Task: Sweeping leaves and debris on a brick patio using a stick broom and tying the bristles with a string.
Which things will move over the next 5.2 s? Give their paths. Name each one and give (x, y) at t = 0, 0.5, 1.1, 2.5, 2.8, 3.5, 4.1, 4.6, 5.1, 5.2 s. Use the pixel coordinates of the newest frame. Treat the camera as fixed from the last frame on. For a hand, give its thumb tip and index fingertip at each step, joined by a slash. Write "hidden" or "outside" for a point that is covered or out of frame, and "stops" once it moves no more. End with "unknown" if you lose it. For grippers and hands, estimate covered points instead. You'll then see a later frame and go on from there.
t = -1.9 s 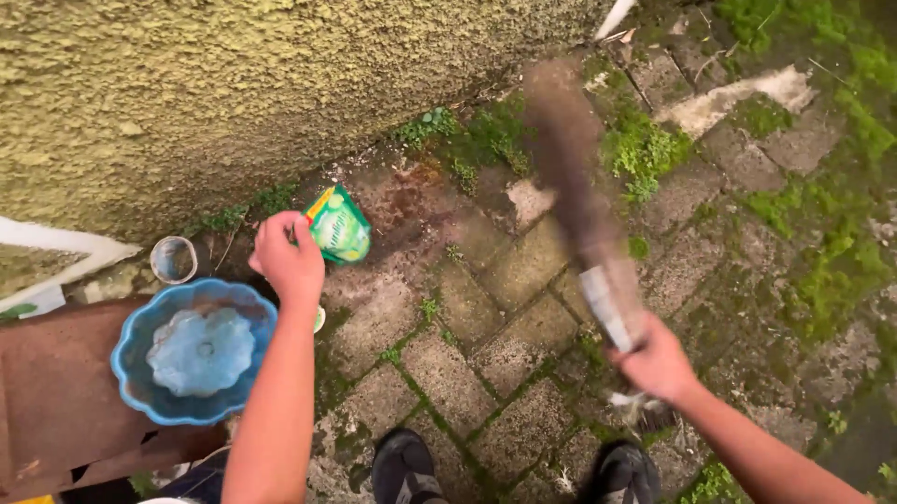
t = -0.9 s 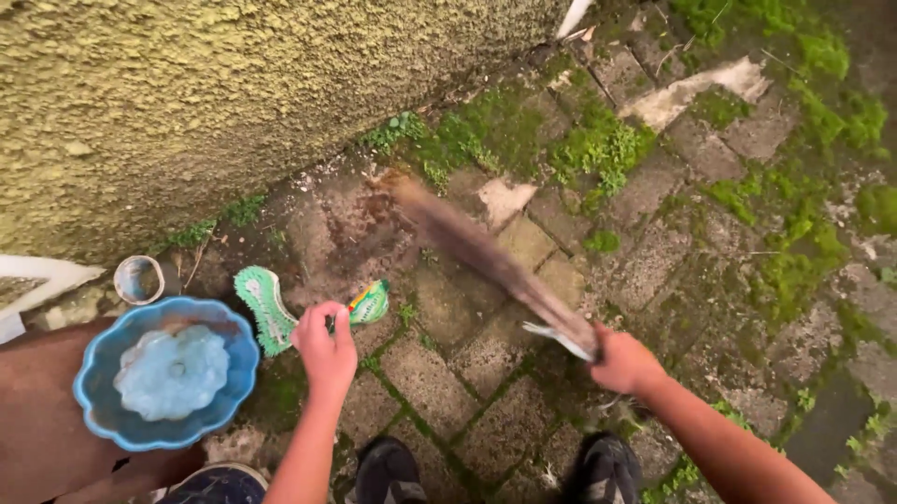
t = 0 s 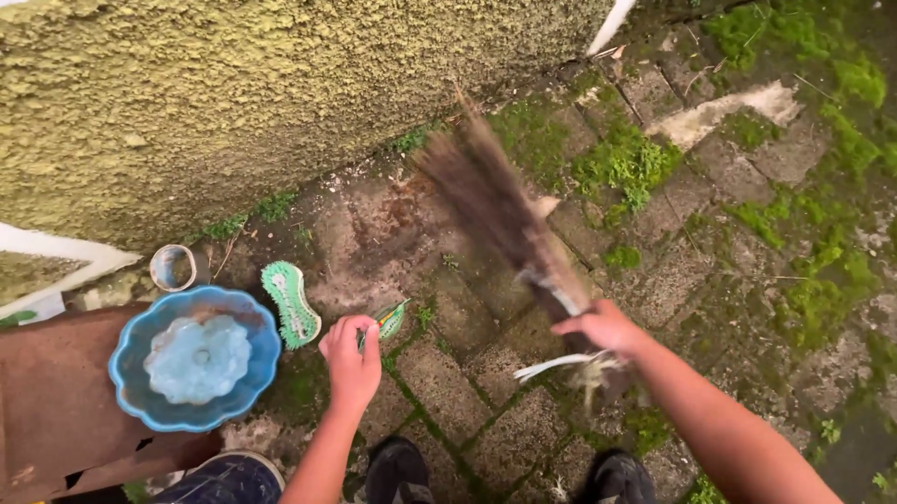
brown stick broom: (521, 245) (677, 217) (346, 320) (734, 291) (566, 368) (752, 312) (787, 279) (779, 294) (746, 288) (774, 294)
green dish soap pouch: (388, 321) (378, 324) (176, 344) (341, 309) (381, 312) (394, 304) (393, 293) stops
left hand: (374, 329)/(374, 325) (347, 325)/(355, 326) (100, 381)/(105, 385) (313, 321)/(318, 325) (345, 312)/(348, 313) (356, 309)/(355, 305) (446, 325)/(444, 324) (656, 439)/(610, 389) (645, 455)/(612, 409) (653, 448)/(606, 385)
right hand: (544, 328)/(564, 318) (614, 305)/(624, 298) (464, 369)/(452, 352) (708, 429)/(730, 418) (674, 484)/(684, 453) (705, 451)/(718, 440) (712, 355)/(700, 332) (660, 371)/(657, 337) (638, 366)/(642, 345) (641, 359)/(653, 341)

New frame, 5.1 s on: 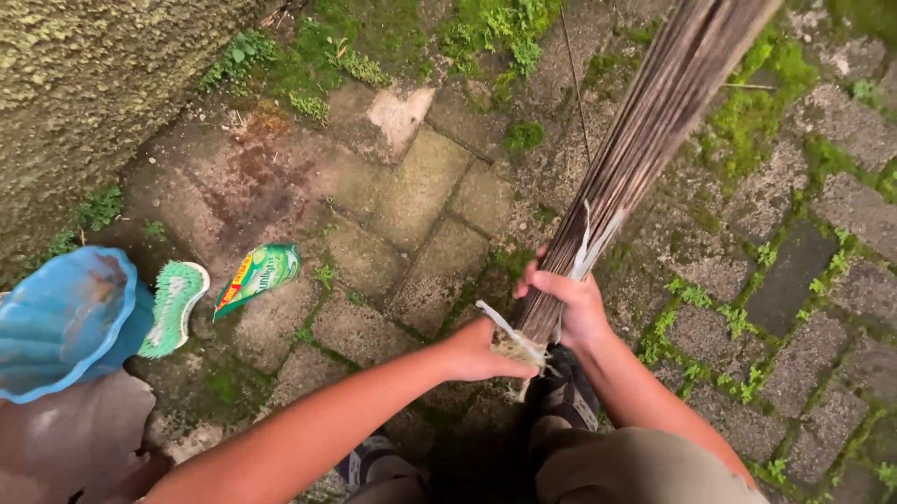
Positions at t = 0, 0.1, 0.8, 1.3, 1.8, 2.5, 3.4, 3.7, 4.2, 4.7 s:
brown stick broom: (638, 154) (667, 154) (824, 201) (748, 111) (698, 185) (694, 165) (865, 309) (492, 202) (818, 233) (447, 201)
left hand: (545, 383)/(523, 330) (547, 378)/(511, 307) (479, 305)/(456, 259) (478, 306)/(453, 261) (443, 364)/(438, 338) (427, 363)/(419, 362) (413, 336)/(413, 345) (434, 331)/(434, 338) (408, 352)/(409, 362) (435, 335)/(435, 345)
right hand: (536, 280)/(541, 252) (537, 273)/(550, 246) (687, 192)/(728, 207) (634, 241)/(659, 225) (712, 284)/(721, 280) (746, 263)/(768, 276) (780, 333)/(800, 351) (605, 317)/(603, 288) (731, 274)/(743, 285) (568, 290)/(574, 264)

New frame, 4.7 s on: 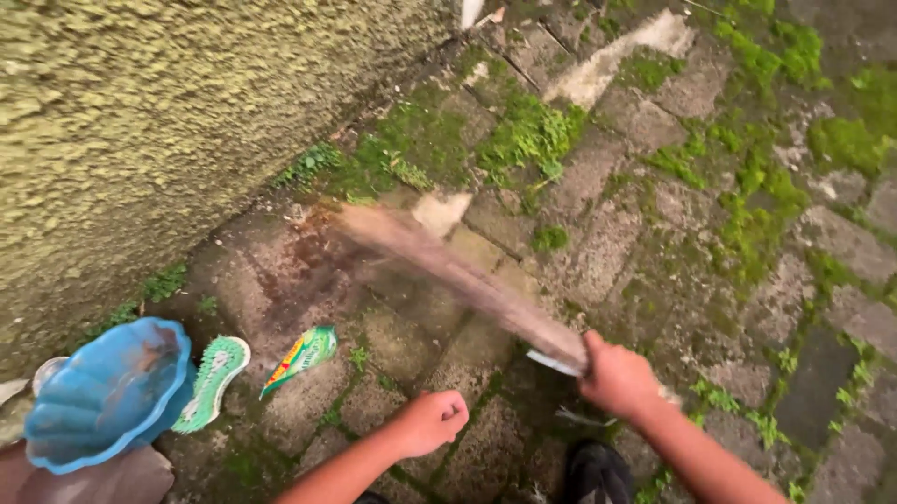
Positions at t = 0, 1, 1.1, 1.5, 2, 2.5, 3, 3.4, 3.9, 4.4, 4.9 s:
brown stick broom: (476, 287) (738, 302) (736, 277) (741, 352) (696, 446) (437, 310) (202, 120) (157, 106) stops
left hand: (465, 417)/(464, 427) (481, 357)/(480, 377) (482, 367)/(482, 388) outside outside outside outside outside outside unknown
right hand: (592, 378)/(596, 353) (691, 407)/(707, 405) (672, 397)/(689, 395) outside/(759, 502) outside (381, 241)/(363, 264) outside outside (113, 263)/(38, 387) outside unknown

